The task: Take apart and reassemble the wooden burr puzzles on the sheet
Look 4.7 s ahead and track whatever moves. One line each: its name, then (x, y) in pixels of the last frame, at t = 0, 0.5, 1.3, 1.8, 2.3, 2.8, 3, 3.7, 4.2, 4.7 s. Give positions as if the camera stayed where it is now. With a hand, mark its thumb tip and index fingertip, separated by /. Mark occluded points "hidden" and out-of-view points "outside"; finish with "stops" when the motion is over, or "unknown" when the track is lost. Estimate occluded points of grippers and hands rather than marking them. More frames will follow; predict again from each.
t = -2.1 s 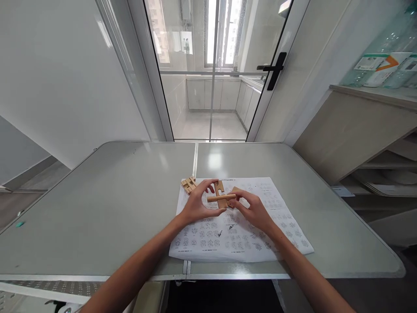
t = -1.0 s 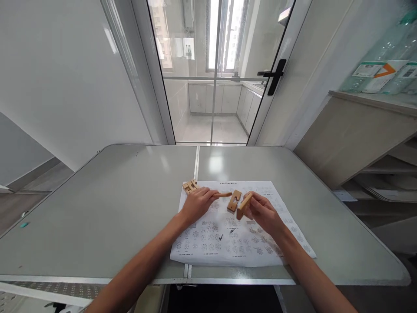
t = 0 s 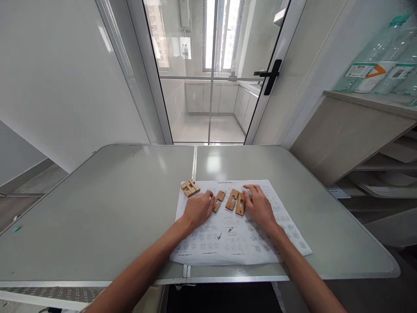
dark wooden puzzle piece with closed slot: (240, 203) (227, 208) (208, 219) (204, 221) (192, 220) (185, 220) stops
dark wooden puzzle piece with wide notch: (219, 201) (217, 201) (206, 204) (190, 203) (194, 203) (183, 202) stops
dark wooden puzzle piece with narrow notch: (232, 199) (220, 203) (208, 211) (203, 211) (196, 211) (182, 209) stops
small pale notched puzzle piece: (186, 190) (186, 190) (186, 190) (186, 190) (186, 190) (186, 190) (188, 190) (219, 205) (220, 207) (217, 193)
small pale slotted puzzle piece: (194, 185) (194, 185) (194, 185) (194, 185) (194, 185) (194, 186) (195, 187) (230, 203) (232, 207) (238, 191)
small pale notched puzzle piece: (190, 188) (190, 188) (190, 188) (190, 188) (190, 188) (190, 188) (191, 188) (224, 204) (225, 208) (225, 208)
left hand: (214, 198)/(212, 199) (229, 222)/(226, 193) (204, 228)/(221, 211) (215, 225)/(218, 218) (198, 210)/(201, 204) (195, 190)/(188, 179) (199, 193)/(189, 179) (230, 215)/(228, 192) (223, 222)/(221, 199) (220, 206)/(217, 185)
right hand: (244, 191)/(241, 189) (232, 198)/(228, 195) (231, 199)/(229, 200) (231, 200)/(228, 200) (230, 201)/(228, 202) (230, 201)/(228, 202) (230, 201)/(228, 202) (237, 193)/(235, 195) (230, 204)/(230, 194) (235, 198)/(235, 182)

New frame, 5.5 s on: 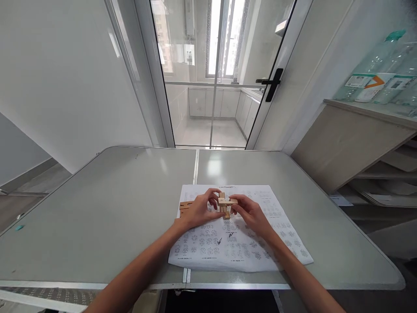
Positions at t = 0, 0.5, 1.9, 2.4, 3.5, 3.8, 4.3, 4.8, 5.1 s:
small pale notched puzzle piece: (222, 201) (225, 202) (218, 194) (219, 195) (223, 199) (226, 202) (227, 207) stops
small pale slotted puzzle piece: (228, 202) (226, 202) (218, 189) (218, 190) (221, 195) (226, 199) (227, 202) stops
small pale notched puzzle piece: (227, 213) (227, 213) (225, 211) (232, 196) (231, 198) (232, 201) (230, 207) (229, 204) (230, 207)
left hand: (226, 215)/(224, 195) (230, 219)/(227, 197) (225, 205)/(216, 187) (226, 205)/(217, 186) (232, 211)/(223, 190) (231, 214)/(224, 192) (233, 219)/(230, 198) stops
right hand: (233, 204)/(230, 200) (231, 205)/(232, 202) (226, 216)/(229, 209) (237, 198)/(233, 194) (234, 200)/(226, 196) (237, 197)/(223, 198) (234, 199)/(224, 200) (235, 202)/(230, 204) (234, 201)/(233, 213)

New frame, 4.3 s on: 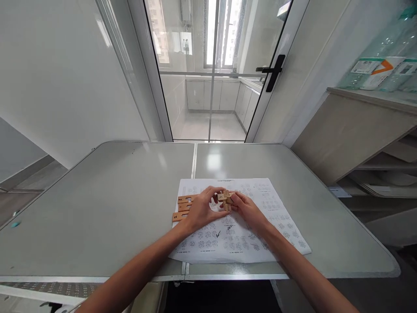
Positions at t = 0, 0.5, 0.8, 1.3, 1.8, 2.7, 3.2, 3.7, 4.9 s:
dark wooden puzzle piece with closed slot: (180, 217) (180, 217) (180, 217) (180, 217) (180, 217) (185, 222) (191, 217) (210, 210) (214, 217)
dark wooden puzzle piece with wide notch: (187, 199) (187, 199) (187, 199) (187, 199) (190, 198) (180, 202) (174, 211) (191, 219) (200, 225)
small pale notched puzzle piece: (225, 201) (225, 199) (226, 201) (257, 181) (258, 185) stops
small pale slotted puzzle piece: (224, 197) (223, 196) (223, 198) (260, 183) stops
small pale notched puzzle piece: (227, 201) (226, 199) (228, 202) (256, 184) (257, 188) stops
left hand: (231, 213)/(227, 193) (230, 212)/(225, 189) (228, 213)/(226, 190) (215, 189)/(213, 180) (186, 194)/(185, 193) (177, 200)/(176, 206) (172, 213)/(173, 221) (187, 224)/(190, 226) (200, 230)/(204, 233)
right hand: (232, 194)/(222, 194) (233, 196)/(228, 198) (232, 195)/(231, 207) (250, 181)/(249, 185) (229, 194)/(230, 201) (193, 225)/(194, 216) (201, 217)/(202, 215) (212, 213)/(212, 217) (220, 225)/(215, 207)

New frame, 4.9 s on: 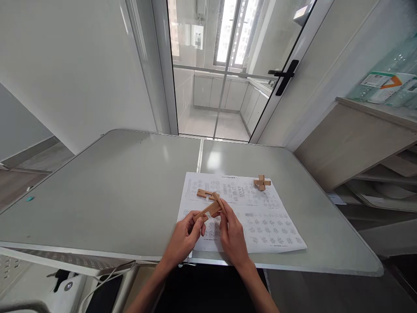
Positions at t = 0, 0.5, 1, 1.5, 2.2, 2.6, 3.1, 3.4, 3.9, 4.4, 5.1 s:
dark wooden puzzle piece with closed slot: (220, 205) (219, 206) (214, 203) (218, 204) (214, 204) (197, 209) (199, 210) (201, 210) (203, 211) (207, 218) (201, 223)
dark wooden puzzle piece with wide notch: (208, 211) (209, 212) (208, 212) (209, 212) (207, 213) (207, 207) (206, 212) (206, 214) (207, 216) (211, 228) (208, 233)
left hand: (205, 217)/(207, 221) (205, 220)/(207, 225) (204, 217)/(207, 221) (205, 218)/(209, 221) (205, 218)/(209, 221) (204, 218)/(207, 220) (205, 220)/(206, 225) (207, 222)/(207, 226) (207, 223)/(204, 230) (194, 225)/(197, 235) (204, 216)/(204, 228)
right hand: (223, 215)/(220, 199) (221, 217)/(218, 198) (221, 217)/(214, 199) (222, 215)/(228, 194) (222, 219)/(217, 201) (208, 224)/(202, 206) (212, 223)/(205, 207) (213, 222)/(207, 207) (214, 222)/(207, 208) (219, 228)/(213, 219) (211, 224)/(207, 218)

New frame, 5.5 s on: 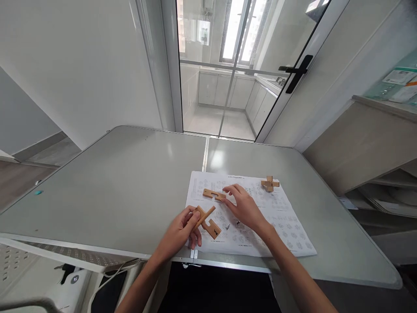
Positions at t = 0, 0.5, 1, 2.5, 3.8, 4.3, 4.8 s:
dark wooden puzzle piece with closed slot: (205, 217) (207, 219) (205, 220) (217, 216) (234, 233) (252, 232) (252, 224)
dark wooden puzzle piece with wide notch: (208, 223) (210, 225) (209, 228) (218, 230) (240, 249) (257, 252) (255, 243)
dark wooden puzzle piece with narrow notch: (214, 195) (217, 196) (222, 207) (229, 216) (248, 237) (266, 235) (260, 227)
left hand: (202, 211)/(200, 220) (203, 215)/(204, 222) (201, 215)/(200, 224) (219, 207)/(217, 219) (247, 213)/(251, 227) (261, 214)/(261, 231) (253, 211)/(260, 225)
right hand: (223, 197)/(222, 193) (223, 197)/(223, 201) (226, 200)/(218, 208) (238, 211)/(227, 216) (253, 235)/(252, 237) (261, 234)/(252, 230) (260, 229)/(252, 227)

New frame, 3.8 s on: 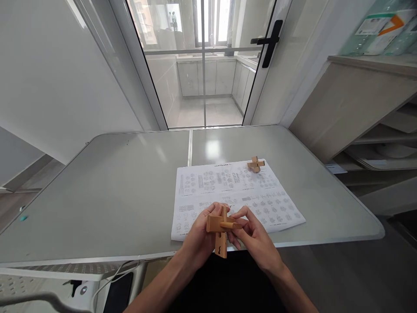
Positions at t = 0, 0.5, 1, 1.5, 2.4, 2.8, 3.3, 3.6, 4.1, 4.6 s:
dark wooden puzzle piece with closed slot: (214, 223) (232, 219) (232, 211) (232, 204) (262, 181) (268, 178) stops
dark wooden puzzle piece with wide notch: (222, 237) (237, 237) (236, 229) (241, 218) (265, 185) (269, 181) stops
dark wooden puzzle piece with narrow notch: (227, 225) (243, 219) (238, 213) (234, 208) (263, 182) (268, 179) stops
left hand: (223, 202)/(231, 215) (234, 201)/(237, 216) (229, 199)/(238, 211) (251, 241)/(236, 195) (188, 210)/(186, 196) (182, 212)/(180, 200) (182, 211)/(179, 198) (179, 209)/(176, 196) stops
right hand: (231, 222)/(234, 224) (240, 220)/(235, 216) (239, 215)/(234, 214) (240, 208)/(235, 211) (268, 187)/(271, 190) (264, 190)/(277, 187) (243, 210)/(240, 211) (243, 210)/(240, 211) (242, 208)/(239, 210) (242, 206)/(240, 207)

